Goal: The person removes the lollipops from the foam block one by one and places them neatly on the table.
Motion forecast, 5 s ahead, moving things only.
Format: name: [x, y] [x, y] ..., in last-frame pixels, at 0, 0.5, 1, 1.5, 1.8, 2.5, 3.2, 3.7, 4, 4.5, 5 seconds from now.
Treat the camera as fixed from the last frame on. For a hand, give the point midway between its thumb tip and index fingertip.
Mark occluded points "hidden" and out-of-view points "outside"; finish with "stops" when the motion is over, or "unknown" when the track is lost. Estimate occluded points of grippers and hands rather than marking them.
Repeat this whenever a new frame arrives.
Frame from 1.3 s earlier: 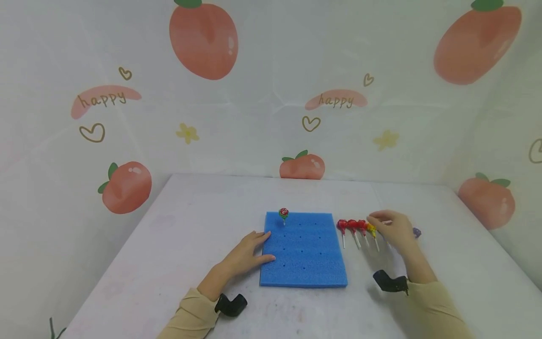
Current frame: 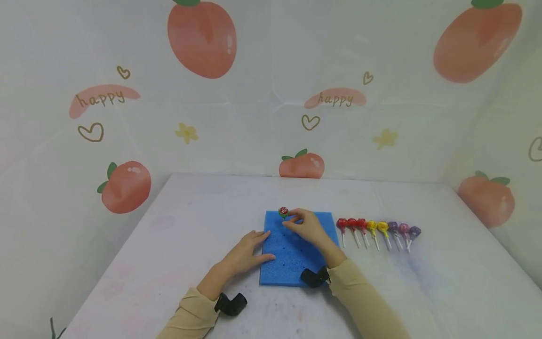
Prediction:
green and red wrapped lollipop: [283, 214] [282, 214] [282, 213] [287, 207] [292, 208] [303, 209] [315, 210] [327, 211] [332, 211] [344, 212] [356, 214]
right hand: [283, 220] [280, 220] [279, 218] [283, 214] [288, 215] [298, 216] [312, 217] [323, 218] [328, 218] [340, 218] [353, 220]

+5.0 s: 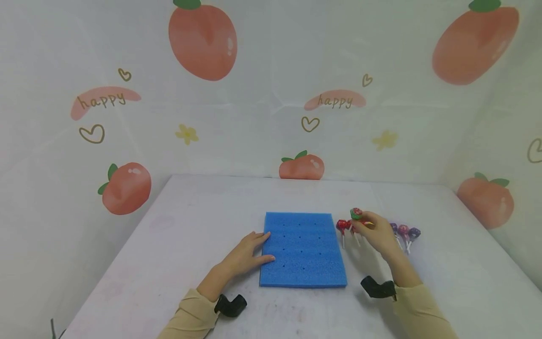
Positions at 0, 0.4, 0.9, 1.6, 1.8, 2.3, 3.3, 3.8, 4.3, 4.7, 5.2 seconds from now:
green and red wrapped lollipop: [356, 215] [368, 215] [386, 215] [406, 216] [413, 218] [425, 221] [430, 231] [428, 234] stops
right hand: [352, 221] [364, 221] [381, 221] [402, 222] [409, 222] [423, 228] [432, 237] [430, 242] stops

